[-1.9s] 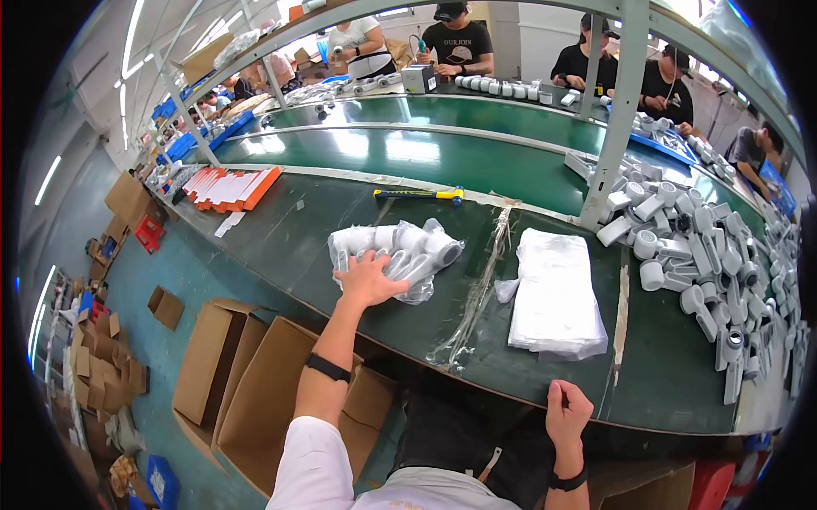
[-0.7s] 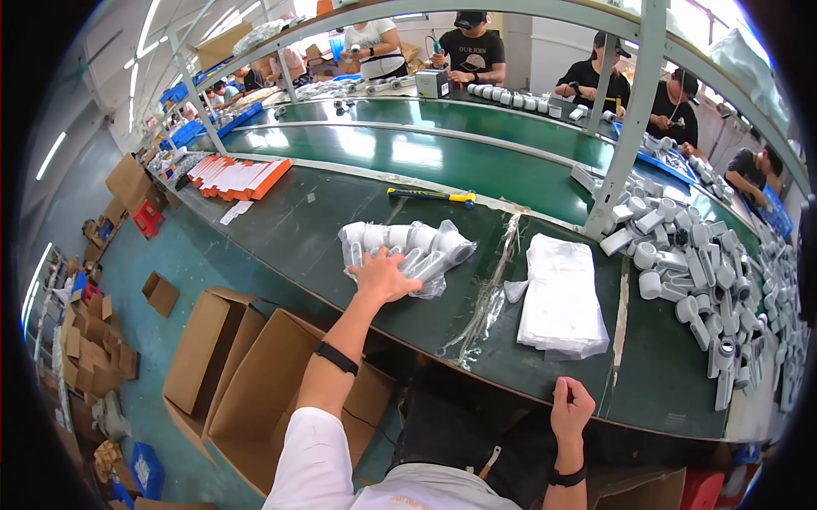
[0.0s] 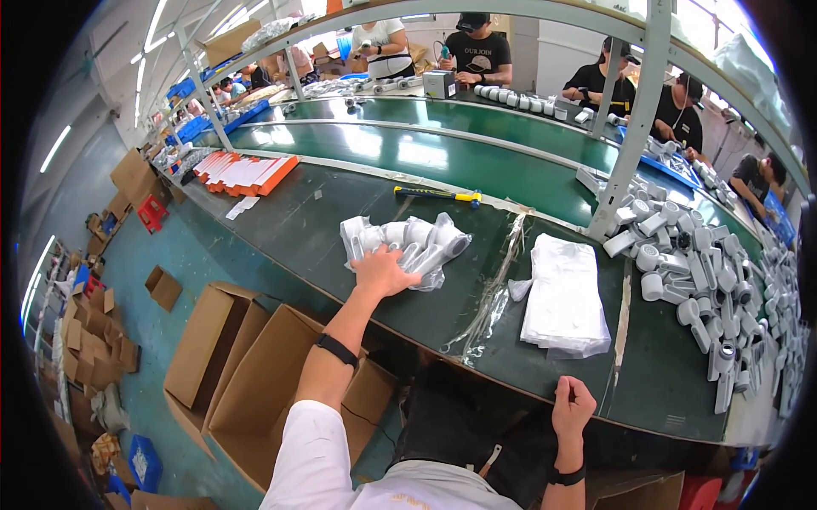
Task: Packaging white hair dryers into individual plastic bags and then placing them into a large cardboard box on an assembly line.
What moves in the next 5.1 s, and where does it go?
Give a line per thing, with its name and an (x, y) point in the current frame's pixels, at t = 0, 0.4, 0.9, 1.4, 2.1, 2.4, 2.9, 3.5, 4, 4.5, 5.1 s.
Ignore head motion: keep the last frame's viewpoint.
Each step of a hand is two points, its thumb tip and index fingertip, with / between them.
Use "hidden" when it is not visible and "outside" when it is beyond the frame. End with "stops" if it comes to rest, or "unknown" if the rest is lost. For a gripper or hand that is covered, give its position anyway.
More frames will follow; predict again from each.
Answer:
bunch of bagged white hair dryers: (416, 249) (401, 248) (390, 249) (393, 247) (394, 250) (413, 250) (380, 259) (291, 375) (327, 383) (333, 362) (333, 362)
bagged white hair dryer: (355, 238) (355, 238) (355, 238) (355, 238) (355, 238) (355, 238) (355, 238) (355, 238) (355, 238) (355, 238) (315, 245)
left hand: (415, 282)/(398, 257) (398, 283)/(382, 259) (389, 282)/(372, 258) (391, 280)/(374, 254) (398, 281)/(385, 258) (413, 285)/(401, 261) (389, 305)/(370, 276) (306, 383)/(293, 391) (341, 385)/(333, 398) (304, 358)/(305, 360) (338, 261)/(306, 238)
right hand: (564, 378)/(563, 380) (563, 380)/(562, 381) (565, 378)/(566, 379) (566, 379)/(566, 382) (566, 378)/(566, 381) (565, 380)/(565, 382) (566, 380)/(566, 384) (491, 371)/(496, 369) (473, 371)/(495, 363) (458, 360)/(474, 352) (456, 357)/(461, 355)

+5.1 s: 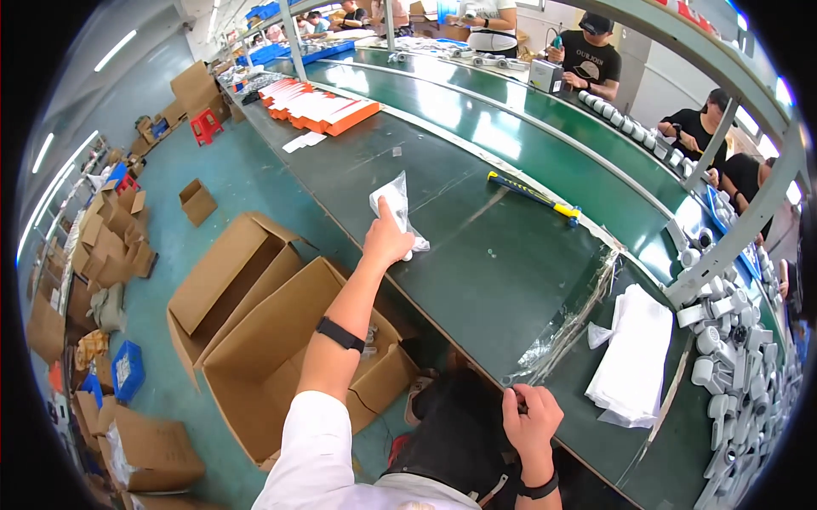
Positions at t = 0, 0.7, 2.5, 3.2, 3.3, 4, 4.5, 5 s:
bagged white hair dryer: (396, 214) (342, 383) hidden hidden hidden hidden hidden hidden
white hair dryer: hidden hidden (712, 469) (691, 459) (686, 455) (672, 474) (646, 455) (646, 438)
clear plastic bag: hidden hidden hidden hidden hidden (643, 358) (635, 370) (628, 382)
left hand: (407, 235)/(377, 197) (340, 387)/(331, 378) (518, 337)/(517, 333) (531, 343)/(529, 340) (538, 347)/(536, 342) (607, 412)/(619, 402) (626, 411)/(626, 404) (617, 402)/(625, 394)
right hand: (512, 389)/(519, 389) (519, 392)/(528, 390) (698, 482)/(715, 481) (675, 474)/(690, 469) (670, 472)/(686, 466) (662, 495)/(670, 476) (618, 458)/(636, 445) (620, 438)/(634, 433)

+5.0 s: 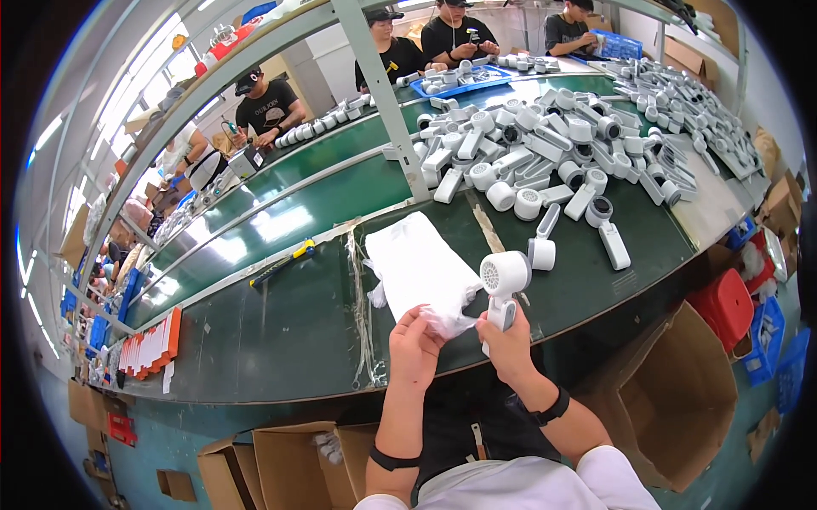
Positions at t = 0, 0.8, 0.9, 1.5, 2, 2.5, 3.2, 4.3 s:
white hair dryer: (503, 293) (487, 368) (482, 359) (493, 333) (493, 314) (445, 321) (277, 326) (292, 320)
clear plastic bag: (431, 291) (472, 304) (474, 301) (472, 305) (488, 309) (447, 314) (285, 325) (294, 323)
white hair dryer: (544, 241) (544, 241) (544, 241) (544, 241) (544, 241) (544, 241) (544, 241) (533, 288)
left hand: (427, 315)/(429, 303) (464, 325)/(473, 316) (462, 329)/(472, 321) (474, 325)/(470, 304) (504, 362)/(505, 345) (451, 345)/(446, 322) (291, 357)/(276, 350) (424, 292)/(422, 289)
right hand: (480, 321)/(489, 303) (505, 377)/(491, 322) (499, 373)/(481, 333) (492, 346)/(492, 321) (500, 309)/(497, 296) (467, 311)/(465, 303) (550, 266)/(543, 248) (532, 299)/(534, 285)

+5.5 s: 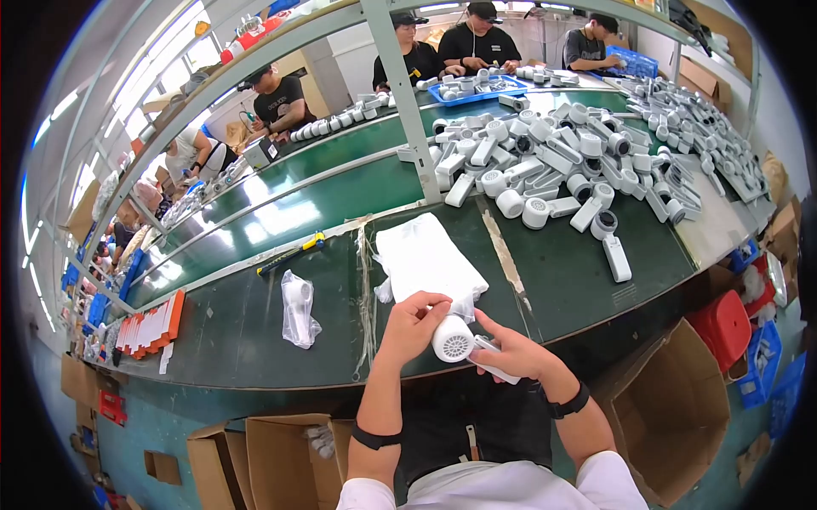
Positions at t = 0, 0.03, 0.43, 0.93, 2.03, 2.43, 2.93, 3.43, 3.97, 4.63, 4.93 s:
white hair dryer: (470, 347) (469, 347) (494, 324) (531, 305) (501, 331) (470, 342) (480, 327) (481, 330) (486, 316) (392, 324) (257, 328)
clear plastic bag: (437, 280) (437, 280) (428, 278) (445, 286) (441, 282) (450, 296) (457, 296) (466, 306) (490, 317) (399, 328) (257, 332)
left hand: (446, 305)/(448, 300) (444, 305)/(447, 300) (429, 286)/(429, 283) (444, 293)/(445, 291) (443, 292)/(444, 289) (442, 306)/(446, 303) (455, 310)/(453, 300) (458, 311)/(456, 305) (483, 379)/(487, 369) (415, 351)/(417, 333) (283, 355)/(267, 350)
right hand: (473, 358)/(481, 312) (472, 358)/(478, 314) (492, 334)/(478, 338) (538, 305)/(510, 311) (503, 348)/(494, 337) (479, 353)/(483, 317) (483, 329)/(480, 307) (479, 336)/(483, 309) (492, 317)/(491, 306) (463, 347)/(467, 344) (549, 321)/(550, 320)

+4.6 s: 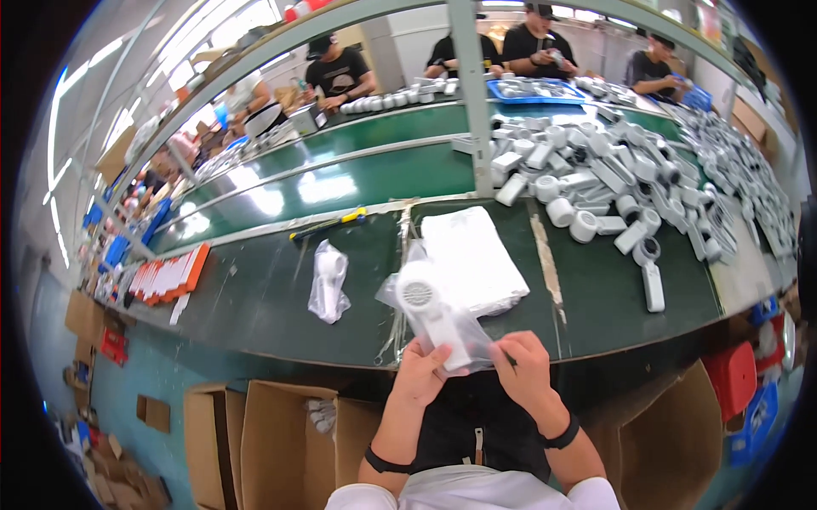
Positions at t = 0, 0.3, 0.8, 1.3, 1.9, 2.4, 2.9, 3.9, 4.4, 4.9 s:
white hair dryer: (429, 314) (284, 296) (315, 278) stops
clear plastic bag: (437, 319) (284, 301) (314, 279) stops
white hair dryer: (650, 272) (650, 272) (646, 265) (629, 285) (563, 333) (515, 353) (510, 345) (477, 307) (294, 298) (300, 290)
clear plastic bag: hidden hidden hidden (471, 260) (473, 266) (482, 280) (489, 301) (485, 311) (306, 301) (296, 295)
left hand: (445, 344)/(449, 326) (304, 326)/(287, 319) (303, 306)/(286, 297) (476, 300)/(470, 291) (472, 276)/(469, 274) (488, 312)/(485, 311) (489, 325)/(487, 321) (487, 352)/(489, 326) (317, 335)/(299, 321) (292, 315)/(282, 309)
right hand: (493, 348)/(498, 346) (581, 337)/(581, 336) (642, 293)/(662, 277) (638, 322)/(624, 301) (552, 362)/(550, 344) (520, 374)/(531, 331) (513, 357)/(515, 323) (536, 325)/(533, 315) (512, 340)/(511, 337) (514, 338)/(514, 338)

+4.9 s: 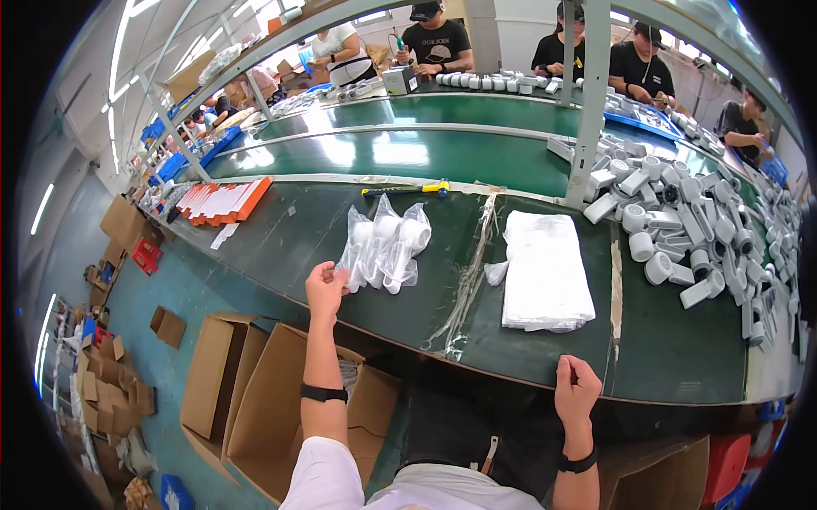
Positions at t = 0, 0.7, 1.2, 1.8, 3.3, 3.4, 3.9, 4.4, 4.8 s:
white hair dryer: (706, 288) (706, 288) (706, 288) (706, 288) (708, 287) (709, 287) (701, 345) (584, 379) (569, 396)
left hand: (344, 271)/(334, 262) (327, 280)/(323, 274) (348, 293)/(324, 272) (342, 284)/(328, 273) (538, 312)/(536, 302) (539, 311)/(537, 301) (544, 290)/(541, 287) (551, 308)/(550, 297) (557, 309)/(554, 305)
right hand: (565, 359)/(564, 359) (565, 359)/(565, 360) (563, 360)/(564, 360) (565, 359)/(565, 360) (681, 289)/(699, 282) (684, 291)/(701, 285) (670, 370)/(677, 334) (563, 396)/(569, 379) (556, 412)/(555, 398)

